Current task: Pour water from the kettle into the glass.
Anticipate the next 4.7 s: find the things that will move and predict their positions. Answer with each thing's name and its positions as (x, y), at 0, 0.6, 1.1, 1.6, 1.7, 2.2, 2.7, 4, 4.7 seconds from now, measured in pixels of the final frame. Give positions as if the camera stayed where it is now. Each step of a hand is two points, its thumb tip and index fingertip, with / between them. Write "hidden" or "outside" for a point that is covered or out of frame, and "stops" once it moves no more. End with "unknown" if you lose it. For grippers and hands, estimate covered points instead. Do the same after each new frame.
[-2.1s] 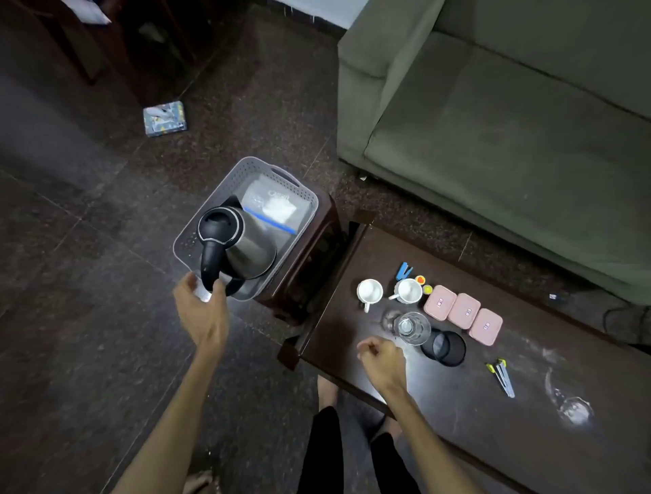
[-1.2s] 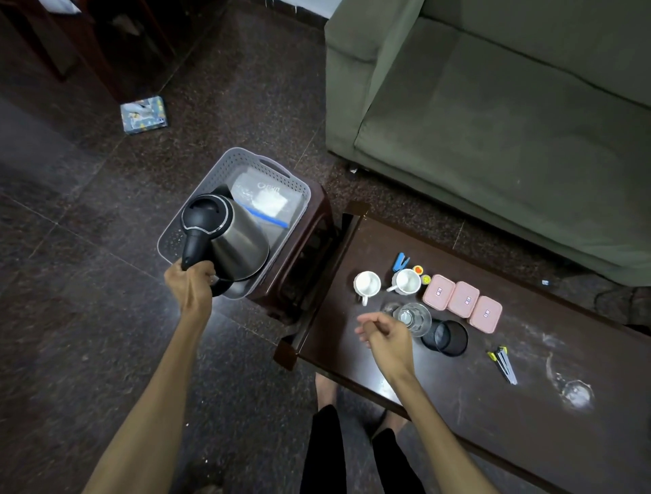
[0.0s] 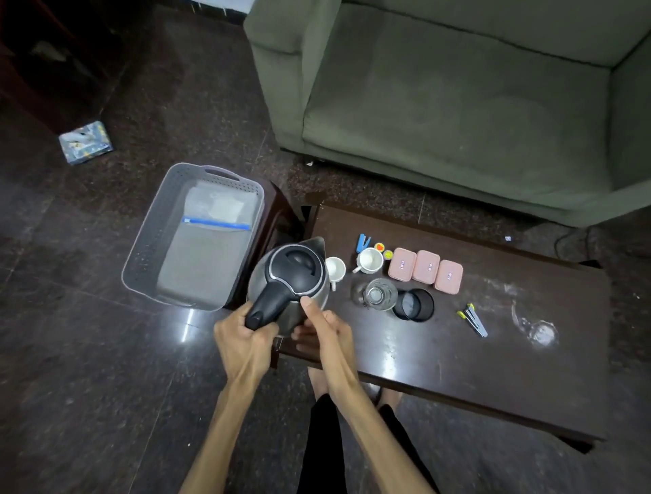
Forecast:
steel kettle with black lid and handle: (291, 283) (342, 331) (360, 323) (369, 323) stops
left hand: (272, 327)/(266, 323) (323, 355)/(312, 358) (344, 347)/(337, 348) (357, 341)/(350, 342) (356, 341)/(351, 343) (359, 334)/(354, 337) (359, 331)/(353, 333) (359, 324)/(354, 328) (355, 330)/(348, 331)
right hand: (301, 299)/(302, 328) (363, 334)/(346, 366) (381, 328)/(366, 359) (390, 324)/(377, 356) (391, 324)/(378, 356) (396, 319)/(378, 353) stops

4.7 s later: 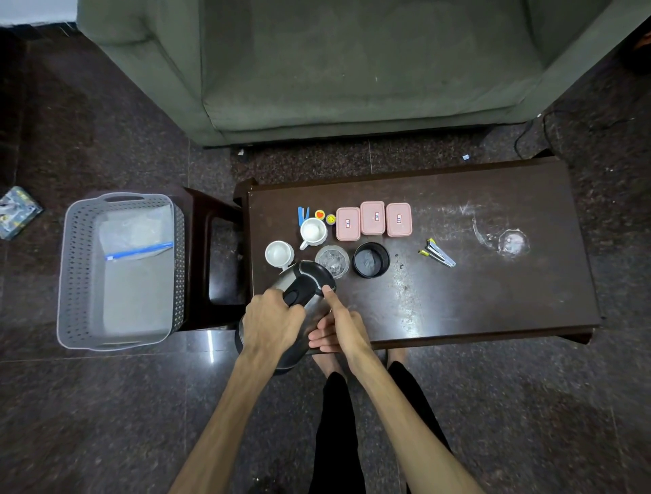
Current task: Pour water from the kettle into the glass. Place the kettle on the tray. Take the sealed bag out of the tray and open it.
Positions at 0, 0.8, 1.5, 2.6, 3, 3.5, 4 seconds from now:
steel kettle with black lid and handle: (296, 303) (294, 298) (94, 312) (99, 300) (99, 305) stops
left hand: (290, 312)/(285, 315) (278, 347)/(271, 347) (109, 370)/(98, 378) (119, 326)/(114, 331) (120, 322)/(115, 323) (174, 330)/(169, 324) (129, 256)/(135, 250)
right hand: (324, 285)/(318, 328) (305, 310)/(308, 334) (98, 337)/(111, 340) (154, 314)/(143, 317) (163, 293)/(153, 296) (160, 268)/(156, 269) (149, 237)/(144, 228)

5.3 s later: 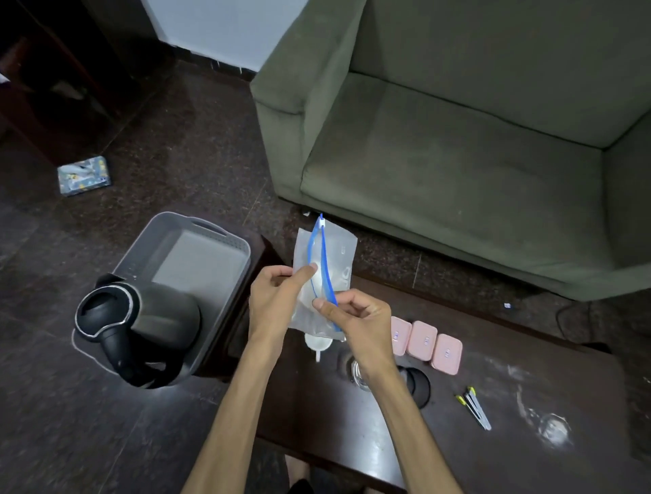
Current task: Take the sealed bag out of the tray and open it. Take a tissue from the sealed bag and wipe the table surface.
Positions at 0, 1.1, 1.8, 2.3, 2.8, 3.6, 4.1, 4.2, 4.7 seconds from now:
clear zip bag with blue seal: (323, 277) (447, 358) (485, 397) (471, 406) (410, 361) (404, 382) (342, 369) (340, 362) (367, 337)
folded white tissue: hidden hidden (387, 359) (388, 353) (388, 348) (375, 274) stops
left hand: (314, 265)/(302, 272) (421, 361)/(423, 358) (504, 442)/(509, 448) (411, 353)/(400, 331) (343, 329)/(350, 311) (362, 341)/(380, 330) (319, 328)/(319, 318) (313, 318)/(314, 306) (335, 291)/(322, 276)
right hand: (315, 304)/(320, 304) (461, 376)/(443, 355) unknown

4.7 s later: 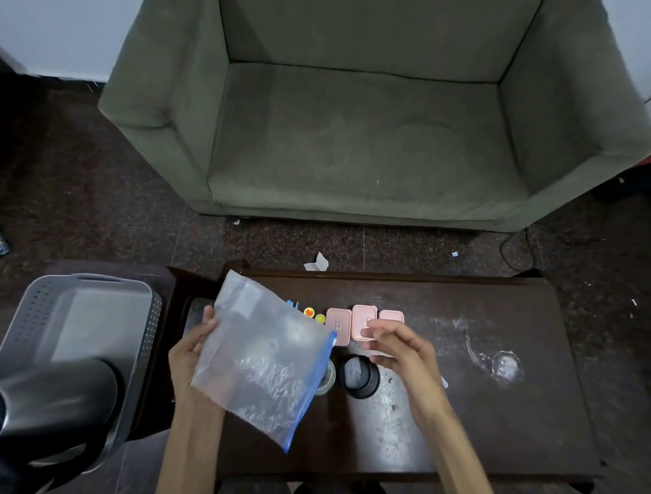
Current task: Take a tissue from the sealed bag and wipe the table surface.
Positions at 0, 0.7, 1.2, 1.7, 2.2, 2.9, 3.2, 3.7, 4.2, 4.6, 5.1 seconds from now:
clear zip bag with blue seal: (264, 359) (276, 351) (287, 307) (289, 257) (284, 260) (280, 255) (281, 252) (278, 251) (322, 291) (317, 335) (227, 316)
folded white tissue: (317, 263) (317, 263) (317, 263) (317, 263) (317, 263) (310, 252) (312, 228) (346, 243) (336, 289) (352, 319) (389, 373)
left hand: (214, 321)/(207, 305) (231, 327)/(223, 300) (243, 292)/(246, 289) (257, 256)/(258, 250) (264, 264)/(264, 258) (264, 260)/(263, 258) (262, 255)/(262, 253) (259, 265)/(261, 261) (300, 299)/(299, 251) (270, 340)/(271, 277) (186, 312)/(189, 304)
right hand: (377, 334)/(366, 329) (316, 334)/(319, 313) (329, 296)/(329, 291) (353, 256)/(344, 255) (337, 266)/(336, 262) (312, 260)/(316, 257) (314, 233)/(312, 230) (348, 253)/(356, 234) (341, 298)/(338, 285) (363, 331)/(355, 323) (404, 370)/(395, 384)

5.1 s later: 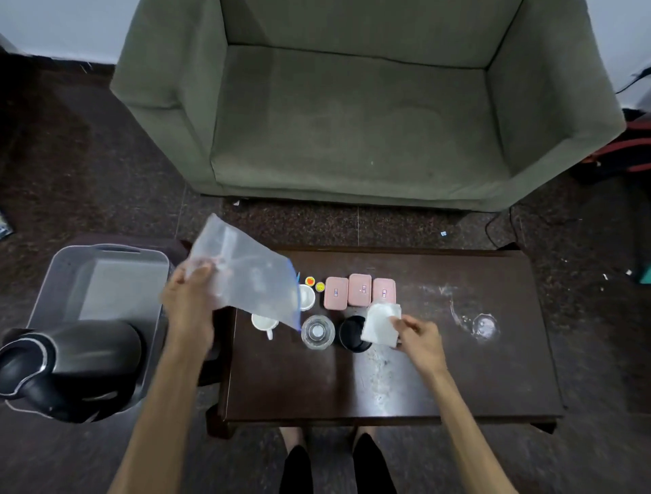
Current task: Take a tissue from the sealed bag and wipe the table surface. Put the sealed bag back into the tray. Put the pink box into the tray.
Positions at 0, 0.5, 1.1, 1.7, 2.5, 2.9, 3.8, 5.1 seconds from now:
clear zip bag with blue seal: (246, 272) (183, 278) (227, 299) (217, 302) (195, 292) (122, 275) (113, 282) (115, 285)
folded white tissue: (381, 324) (358, 331) stops
left hand: (211, 268)/(215, 261) (145, 273)/(148, 268) (181, 294)/(182, 283) (166, 308)/(135, 280) (145, 304)/(141, 299) (99, 283)/(91, 281) (135, 278)/(135, 274) (359, 297)/(355, 275)
right hand: (394, 320)/(387, 330) (365, 337)/(359, 328) (256, 286)/(246, 289) (231, 289)/(234, 286) (186, 285)/(178, 280) (139, 274)/(133, 265) (148, 277)/(141, 271) (387, 304)/(398, 288)

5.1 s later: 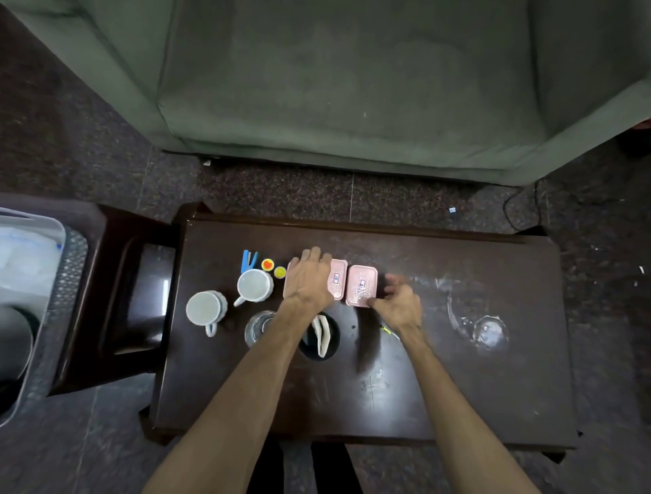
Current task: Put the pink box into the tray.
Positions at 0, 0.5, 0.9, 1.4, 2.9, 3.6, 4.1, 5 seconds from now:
pink lidded box: (291, 278) (291, 278) (291, 278) (291, 278) (291, 278) (294, 279) (314, 276) outside
pink lidded box: (335, 279) (340, 276) (284, 255) (19, 282) (44, 273) (31, 284) stops
pink lidded box: (361, 286) (360, 282) (323, 252) (14, 256) (46, 246) stops
small cream stamp with red heart top: (267, 265) (267, 265) (267, 265) (267, 265) (267, 265) (267, 265) (267, 265) (285, 265)
left hand: (328, 289)/(326, 260) (335, 292)/(336, 255) (286, 291)/(265, 229) (15, 316)/outside (23, 272)/(5, 262) (238, 290)/(239, 278) (263, 291)/(261, 277) outside
right hand: (364, 301)/(381, 280) (358, 306)/(367, 259) (316, 287)/(325, 221) (25, 280)/outside (105, 237)/(101, 230) (281, 281)/(307, 272) (311, 281)/(322, 275) (290, 266)/(304, 259)

